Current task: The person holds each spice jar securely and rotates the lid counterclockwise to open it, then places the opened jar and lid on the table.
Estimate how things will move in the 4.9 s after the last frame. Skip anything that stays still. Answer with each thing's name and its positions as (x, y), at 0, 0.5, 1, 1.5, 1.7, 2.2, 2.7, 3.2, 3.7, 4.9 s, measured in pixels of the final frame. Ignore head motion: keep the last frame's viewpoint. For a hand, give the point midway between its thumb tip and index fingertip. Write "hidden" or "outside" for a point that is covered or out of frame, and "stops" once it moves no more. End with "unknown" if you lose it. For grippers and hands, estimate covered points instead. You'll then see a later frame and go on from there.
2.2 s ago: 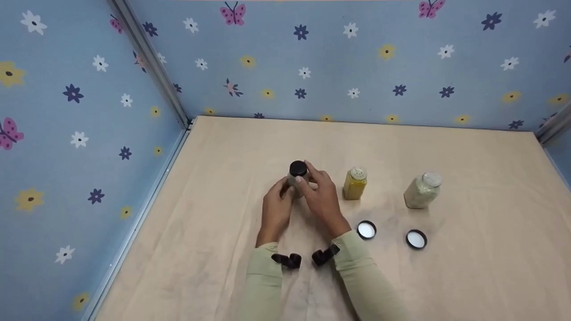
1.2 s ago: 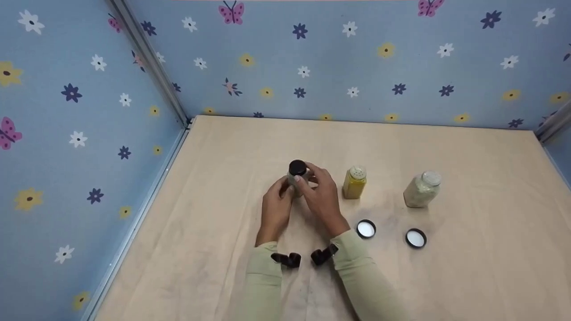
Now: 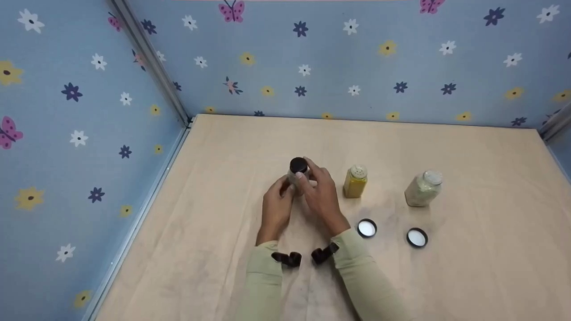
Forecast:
black spice jar lid: (299, 165) (299, 165) (307, 160) (313, 165) (315, 169) (317, 176) (320, 185) (319, 189) (320, 190) (311, 198)
right hand: (296, 161) (296, 161) (304, 157) (308, 161) (311, 166) (312, 172) (316, 181) (315, 184) (314, 186) (304, 194)

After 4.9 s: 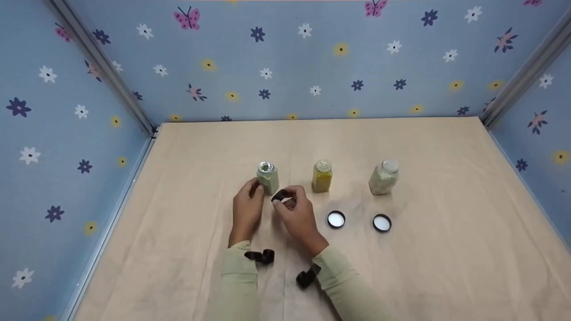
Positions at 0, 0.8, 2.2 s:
black spice jar lid: (280, 196) (280, 199) (274, 217)
right hand: (273, 193) (271, 195) (266, 214)

